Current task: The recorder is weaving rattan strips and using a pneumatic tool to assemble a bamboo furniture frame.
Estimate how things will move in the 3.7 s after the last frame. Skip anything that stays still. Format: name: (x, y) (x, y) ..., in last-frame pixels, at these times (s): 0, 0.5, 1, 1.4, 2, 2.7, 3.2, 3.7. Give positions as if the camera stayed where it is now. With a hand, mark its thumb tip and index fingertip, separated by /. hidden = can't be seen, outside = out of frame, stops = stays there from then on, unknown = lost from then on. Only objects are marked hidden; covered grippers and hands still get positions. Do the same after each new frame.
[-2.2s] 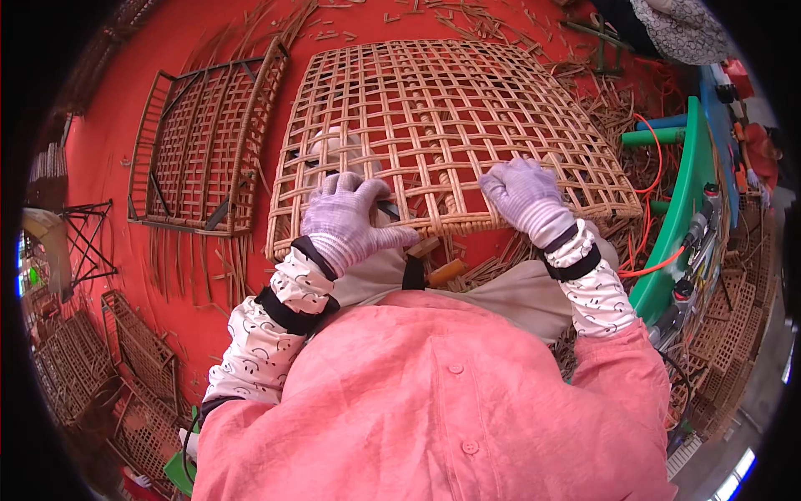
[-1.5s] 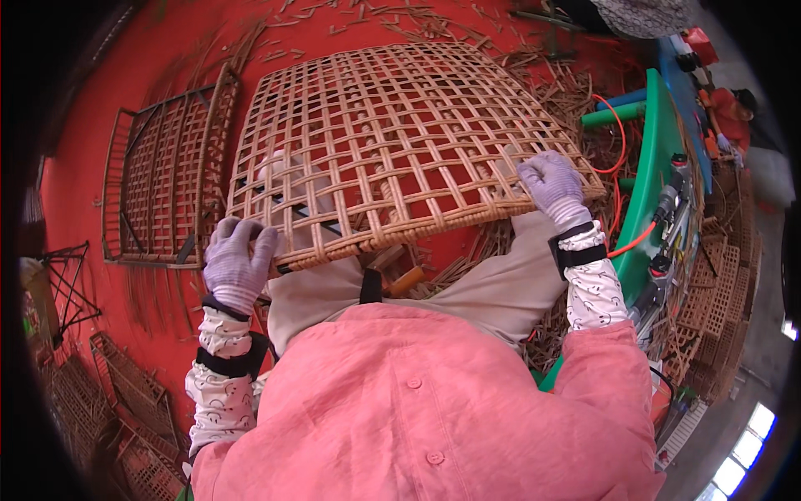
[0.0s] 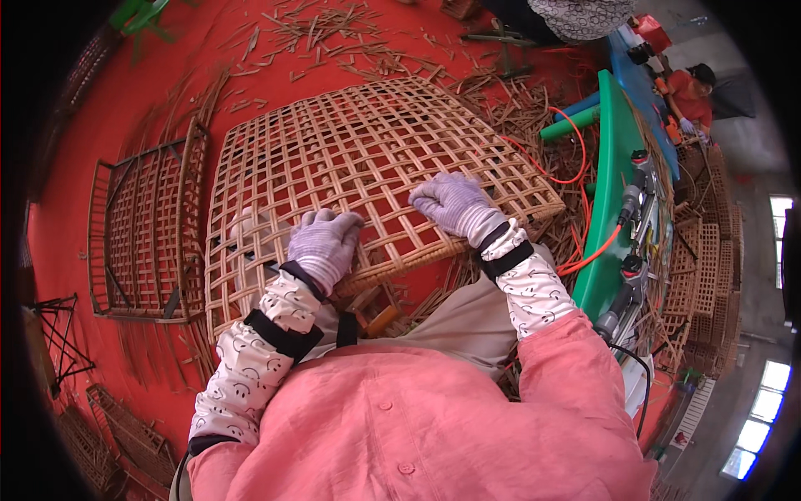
finished woven rattan tray frame: (363, 175) (363, 172) (360, 173) (363, 175) (383, 174) (335, 189) (315, 190) (346, 154)
left hand: (356, 230)/(355, 221) (342, 213)/(339, 206) (341, 212)/(336, 201) (338, 207)/(335, 196) (337, 208)/(338, 198) (173, 279)/(171, 271) (214, 314)/(214, 301) (202, 328)/(205, 314)
right hand: (417, 201)/(418, 196) (426, 182)/(427, 178) (428, 174)/(430, 170) (471, 157)/(465, 152) (472, 185)/(472, 181) (535, 218)/(526, 219) (511, 197)/(503, 194) (439, 205)/(435, 184)

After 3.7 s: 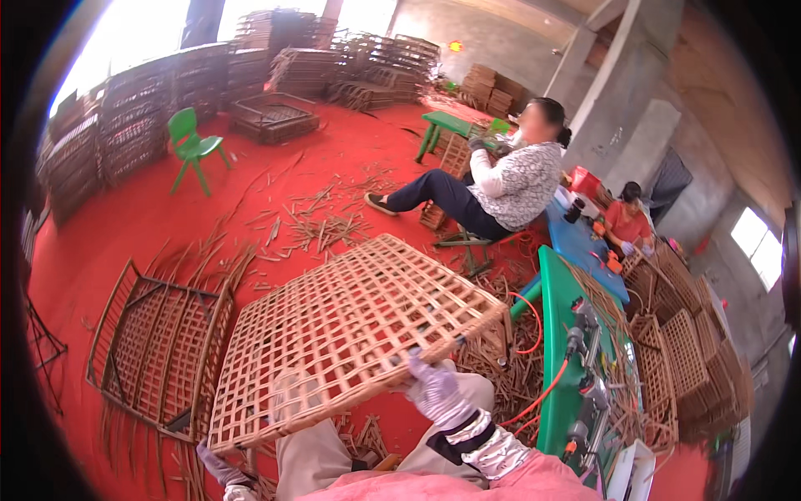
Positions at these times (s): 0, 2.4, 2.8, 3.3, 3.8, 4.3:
finished woven rattan tray frame: (350, 332) (181, 452) (183, 410) (192, 467) hidden hidden
left hand: (201, 442)/(205, 434) outside (121, 484)/(120, 455) unknown
right hand: (412, 356)/(410, 347) (167, 437)/(169, 441) (234, 425)/(233, 428) (315, 397)/(311, 397) (297, 410)/(293, 408) (330, 393)/(325, 390)

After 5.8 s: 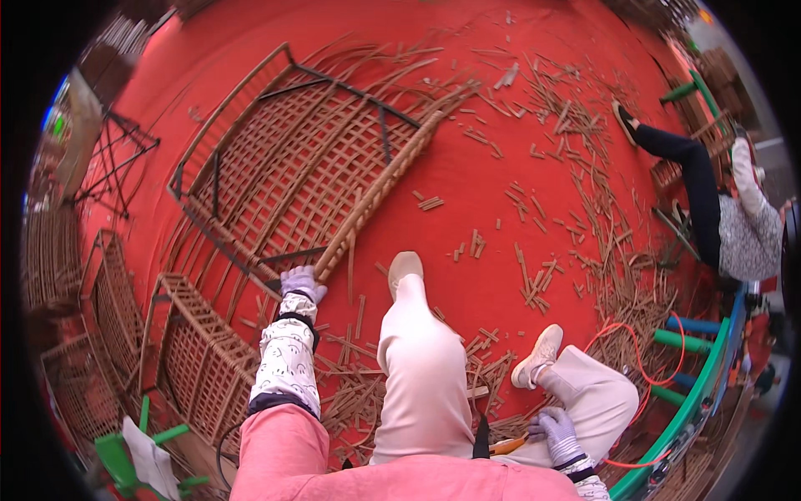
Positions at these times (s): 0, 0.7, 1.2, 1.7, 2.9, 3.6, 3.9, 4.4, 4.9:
finished woven rattan tray frame: (203, 366) (203, 366) (203, 366) (213, 396) outside stops
woven rattan tray frame with loose strips and bare black bar: (300, 169) (337, 263) (270, 267) (275, 258) (332, 256) (544, 344) (642, 391) (695, 412) (655, 343)
left hand: (323, 291)/(309, 272) (414, 267)/(398, 265) (387, 291)/(367, 271) (291, 376)/(281, 379) (424, 222)/(413, 217) (629, 299)/(584, 284) (606, 428)/(589, 365) (608, 451)/(620, 397) (358, 340)/(356, 307)
right hand: (542, 415)/(540, 411) (553, 395)/(563, 377) (402, 297)/(371, 268) (402, 305)/(392, 295) (559, 238)/(544, 238) (513, 334)/(536, 317) (525, 348)/(547, 331) (560, 389)/(567, 385) (600, 367)/(591, 342)

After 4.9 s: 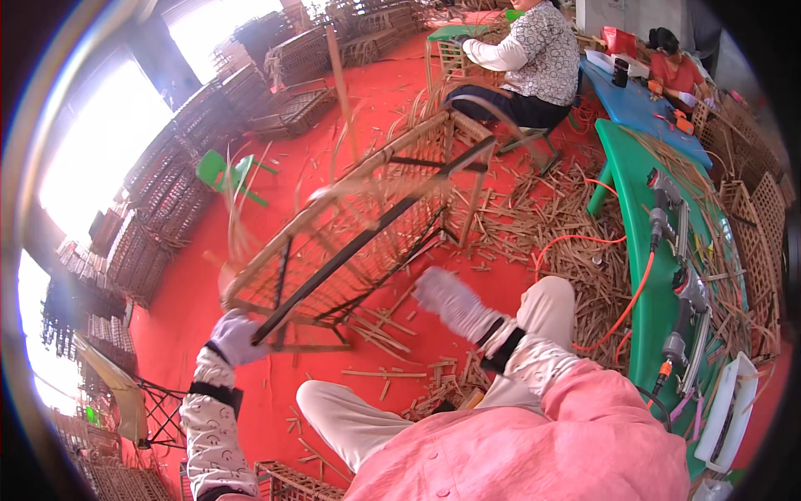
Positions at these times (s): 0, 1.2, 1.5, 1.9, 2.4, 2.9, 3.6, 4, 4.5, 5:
woven rattan tray frame with loose strips and bare black bar: (363, 238) (306, 339) (308, 331) (310, 328) (298, 337) (290, 342) (326, 323) (323, 326) (323, 328) (342, 319)
left hand: (266, 346)/(257, 334) (232, 353)/(230, 349) (189, 318)/(189, 316) (138, 291)/(142, 290) (200, 320)/(199, 308) (186, 324)/(187, 323) (208, 318)/(210, 313) (228, 362)/(220, 361) (210, 301)/(213, 305) (285, 288)/(284, 270)
right hand: (438, 277)/(425, 272) (483, 297)/(464, 306) (480, 304)/(460, 314) (470, 302)/(453, 308) (488, 298)/(469, 306) (485, 303)/(467, 305) (472, 309)/(453, 311) (476, 306)/(456, 312) (475, 313)/(452, 324) (473, 320)/(455, 332)

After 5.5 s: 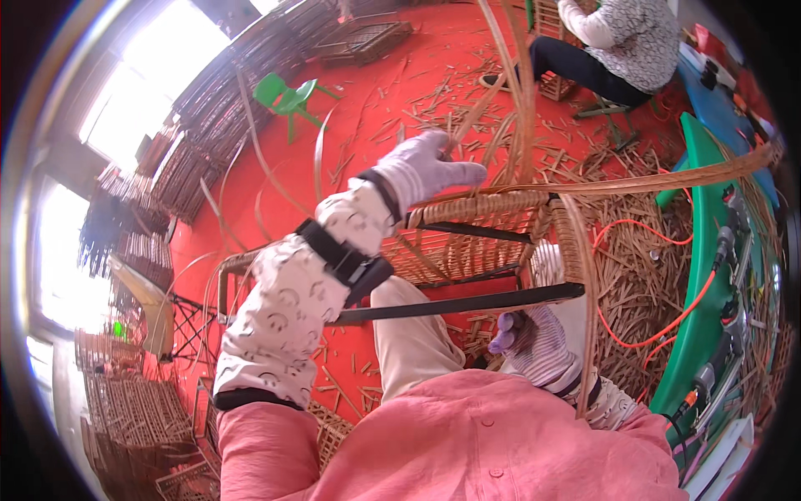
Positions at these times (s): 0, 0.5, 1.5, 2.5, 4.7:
woven rattan tray frame with loose strips and bare black bar: (419, 248) (421, 251) (442, 255) (398, 270) (329, 266)
left hand: (478, 170)/(448, 164) (418, 220)/(400, 190) (483, 214)/(446, 206) (469, 211)/(456, 196) (246, 283)/(234, 259)
right hand: (532, 296)/(514, 304) (532, 298)/(515, 308) (529, 307)/(514, 319) (529, 301)/(509, 307) (411, 311)/(411, 301)

